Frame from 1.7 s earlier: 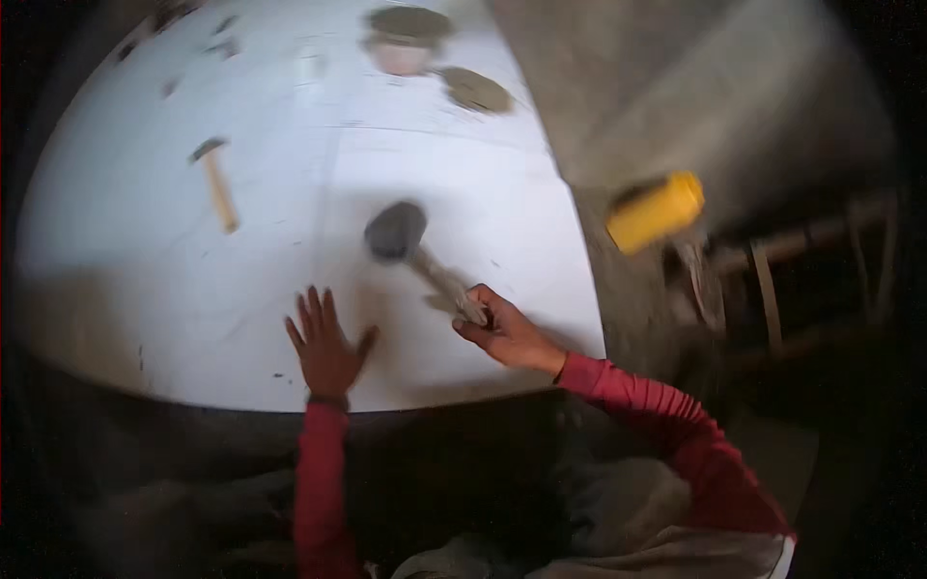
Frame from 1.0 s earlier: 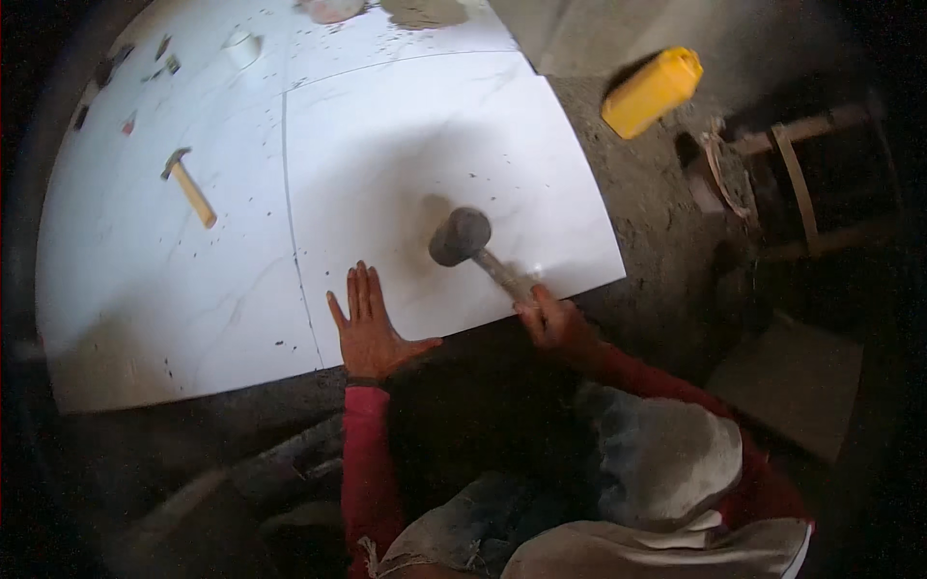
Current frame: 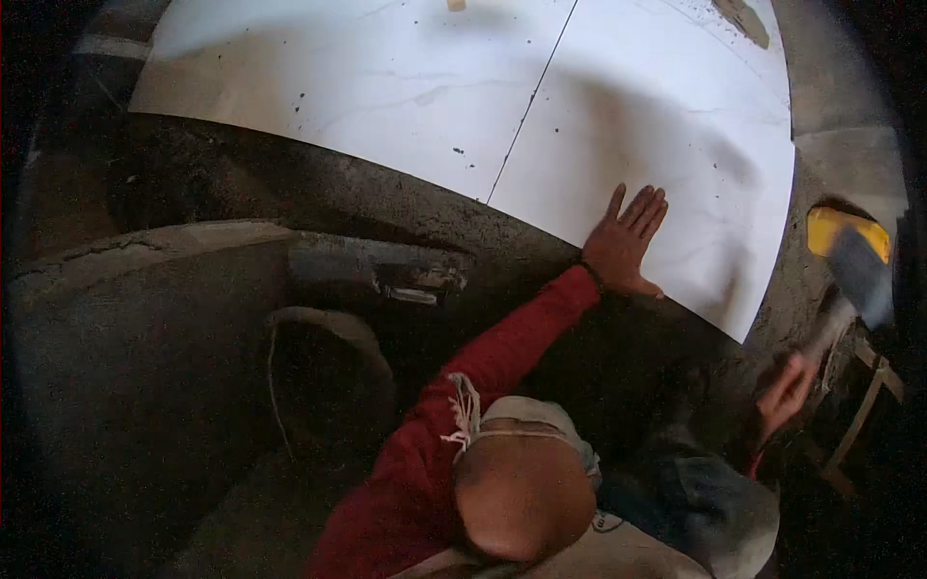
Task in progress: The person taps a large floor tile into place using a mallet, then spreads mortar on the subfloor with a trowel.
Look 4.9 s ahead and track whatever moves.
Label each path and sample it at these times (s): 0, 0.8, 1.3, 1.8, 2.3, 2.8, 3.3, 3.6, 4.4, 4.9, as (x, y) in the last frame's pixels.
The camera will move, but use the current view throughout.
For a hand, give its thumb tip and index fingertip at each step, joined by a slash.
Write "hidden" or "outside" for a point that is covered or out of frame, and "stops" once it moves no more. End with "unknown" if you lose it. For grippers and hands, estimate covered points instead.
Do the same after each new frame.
black rubber mallet: (840, 304) (754, 322) (678, 304) (760, 339) (724, 305) (687, 312) (728, 357) (707, 350) (758, 368) (708, 304)
left hand: (661, 301)/(662, 202) (630, 291)/(634, 199) unknown
right hand: (787, 361)/(782, 351) (697, 351)/(698, 343) (685, 359)/(688, 346) (697, 349)/(703, 337) (699, 355)/(703, 344) (697, 363)/(701, 353) (696, 367)/(697, 359) (694, 373)/(695, 367) (703, 365)/(703, 362) (706, 365)/(702, 365)

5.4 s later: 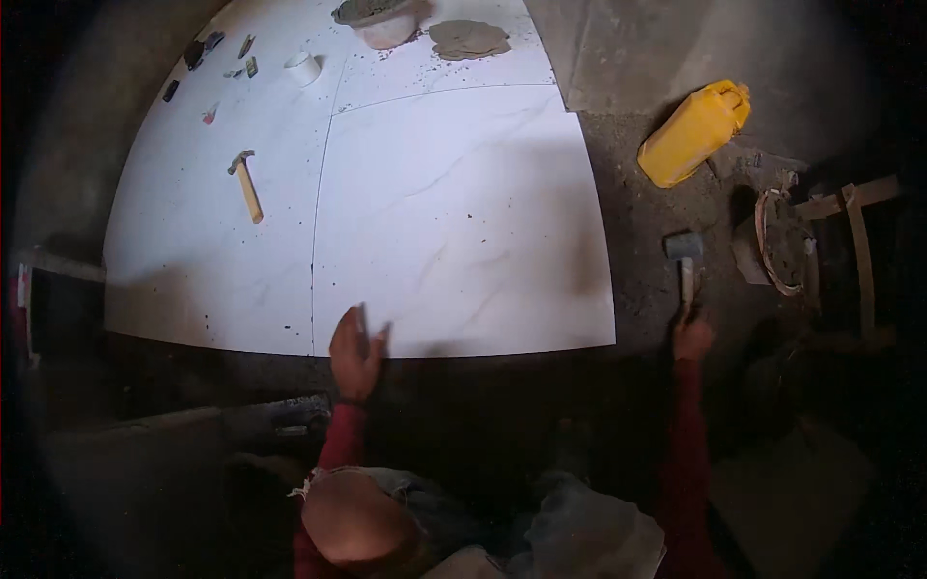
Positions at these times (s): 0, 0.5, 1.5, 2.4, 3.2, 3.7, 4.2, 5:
left hand: (379, 344)/(352, 315) (311, 358)/(315, 359) (321, 349)/(324, 363) (308, 352)/(316, 366) (316, 350)/(321, 363) (316, 348)/(324, 357) (324, 360)/(326, 364) (343, 352)/(330, 349)
right hand: (686, 299)/(691, 304) (608, 245)/(613, 255) (606, 238)/(608, 253) (605, 242)/(607, 258) (601, 239)/(600, 256) (667, 289)/(670, 289) (622, 296)/(625, 292) (706, 293)/(719, 294)

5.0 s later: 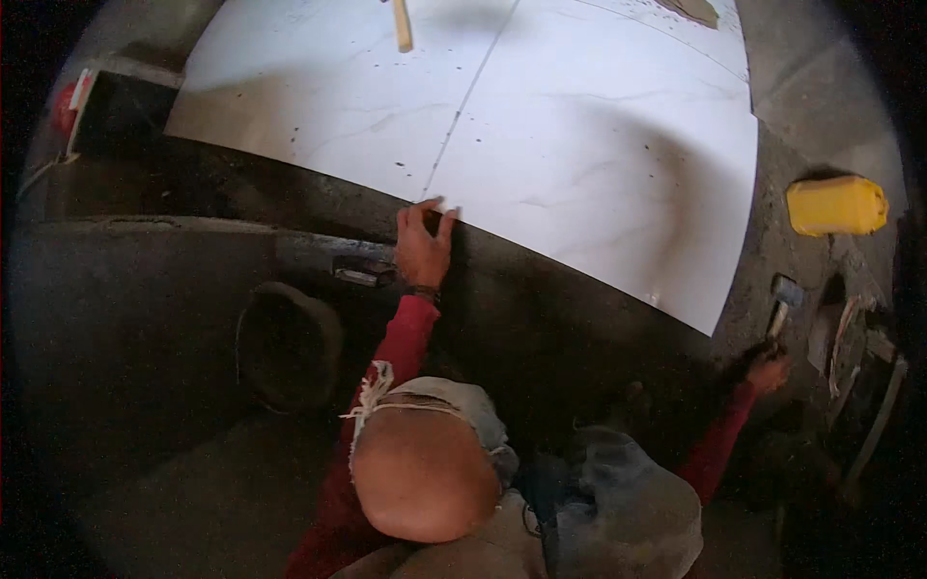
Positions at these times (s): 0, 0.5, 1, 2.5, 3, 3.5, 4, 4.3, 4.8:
black rubber mallet: (781, 311) (785, 308) (672, 373) (737, 336) (656, 285) (646, 272) (702, 317) (758, 353) (772, 343)
left hand: (452, 215)/(437, 207) (560, 267)/(575, 220) (557, 264)/(578, 222) (562, 265)/(565, 208) (560, 261)/(561, 203) (517, 244)/(494, 182) (504, 245)/(474, 188) (425, 214)/(415, 206) (392, 193)/(404, 199)
right hand: (774, 343)/(781, 351) (770, 337)/(783, 340) (698, 386)/(693, 368) (672, 331)/(678, 321) (648, 335)/(664, 322) (629, 328)/(634, 312) (684, 346)/(692, 339) (741, 377)/(739, 385) (724, 252)/(722, 262)

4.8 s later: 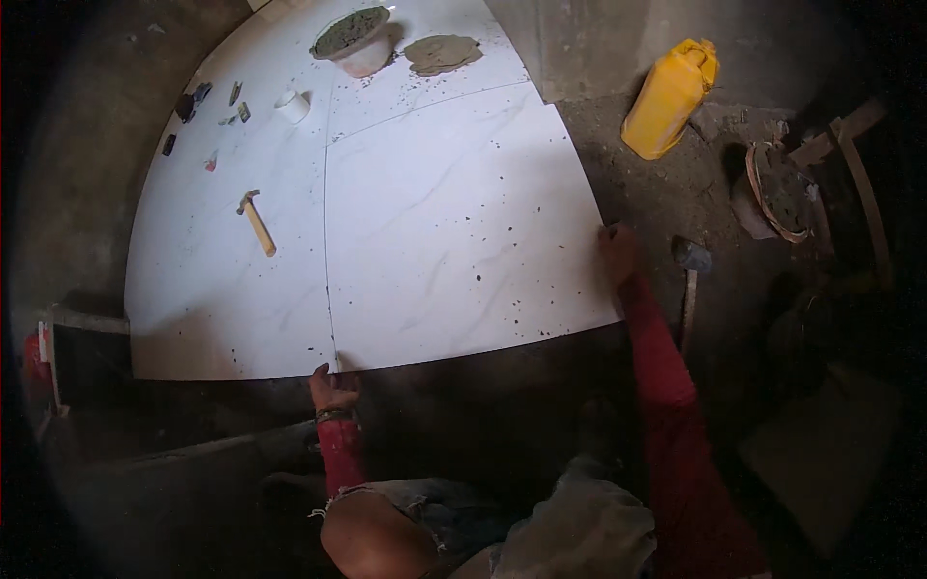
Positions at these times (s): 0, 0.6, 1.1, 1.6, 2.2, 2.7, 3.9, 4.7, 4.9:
large white marble-look floor tile: (458, 220) (459, 224) (450, 229) (406, 257) (381, 243) (374, 265) (359, 205) stops
left hand: (321, 364)/(333, 363) (305, 347)/(325, 352) (331, 323)/(339, 342) (293, 348)/(309, 365) (255, 330)/(255, 334) (266, 316)/(264, 317) (389, 229)/(393, 200) (257, 248)/(252, 258) (257, 229)/(259, 239)
right hand: (602, 230)/(609, 238) (596, 200)/(602, 223) (603, 215)/(607, 217) (586, 239)/(587, 253) (468, 212)/(474, 235) (514, 204)/(516, 190) (795, 254)/(796, 254) (604, 157)/(615, 155) (487, 153)/(499, 153)

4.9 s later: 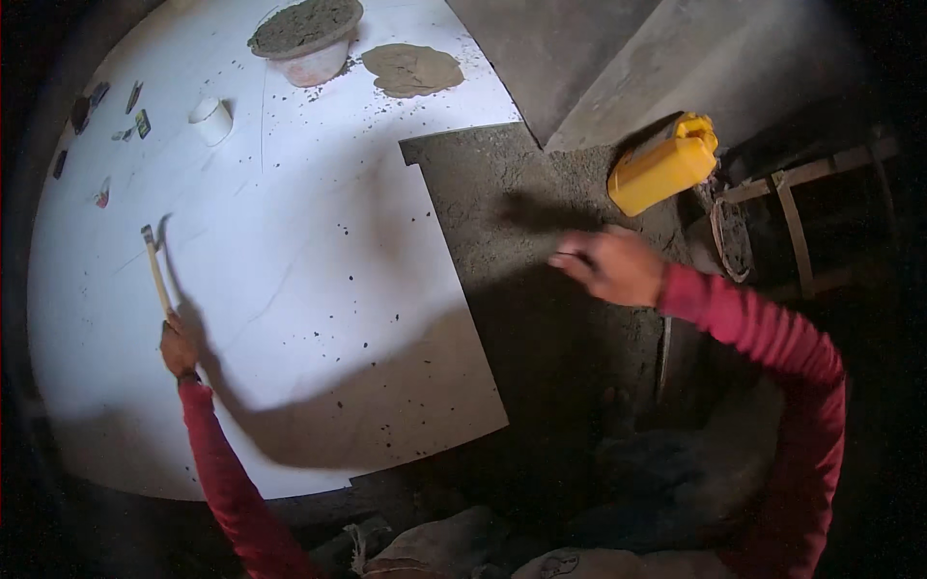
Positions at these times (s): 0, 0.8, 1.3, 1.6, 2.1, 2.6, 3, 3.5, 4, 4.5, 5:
claw hammer with wooden handle: (158, 278) (619, 214) (546, 191) (513, 170) (548, 198) (518, 178) (516, 184) (523, 185) (535, 188) (546, 189) (531, 194)
left hand: (176, 313)/(178, 322) (475, 388)/(469, 370) (384, 502)/(367, 475) (361, 558)/(321, 513) (391, 485)/(368, 464) (417, 483)/(380, 466) (422, 483)/(383, 466) (419, 483)/(381, 460) (437, 484)/(390, 462) stops
right hand: (562, 266)/(564, 260) (609, 214)/(607, 213) (553, 177)/(544, 180) (514, 160)/(517, 173) (527, 180)/(534, 191) (521, 169)/(523, 177) (522, 170)/(517, 176) (515, 165)/(511, 173) (537, 168)/(535, 176) (549, 174)/(553, 184) (524, 177)/(520, 180)

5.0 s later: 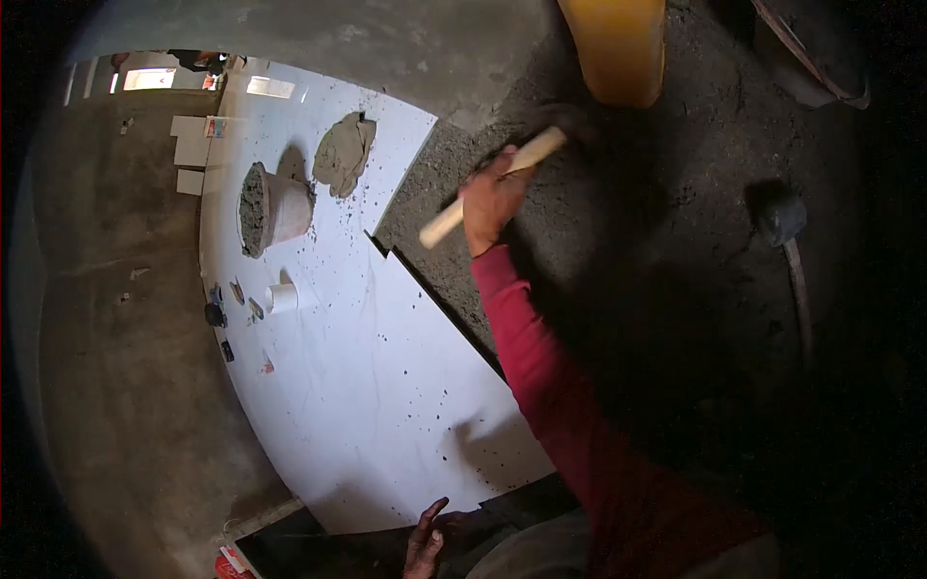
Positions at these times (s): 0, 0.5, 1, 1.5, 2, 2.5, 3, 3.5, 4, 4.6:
claw hammer with wooden handle: (503, 178) (475, 188) (478, 177) (509, 165) (506, 175) (483, 181) (486, 182) (850, 274) hidden hidden
large white marble-look floor tile: (400, 381) (400, 381) (400, 381) (400, 381) (400, 381) (400, 381) (400, 381) (400, 381) (400, 381) (437, 390)
left hand: (441, 530)/(443, 498) (448, 533)/(445, 501) (448, 529)/(445, 501) (444, 534)/(448, 501) (443, 534)/(446, 500) (447, 538)/(450, 502) (451, 543)/(454, 506) (434, 501)/(437, 505) (478, 494)/(466, 490) (486, 493)/(492, 486)
right hand: (489, 160)/(495, 160) (475, 162)/(487, 163) (492, 146)/(500, 150) (494, 136)/(501, 144) (495, 150)/(498, 152) (488, 153)/(500, 152) (485, 151)/(485, 163) (804, 271)/(807, 266) (583, 298)/(577, 275) (471, 276)/(497, 273)

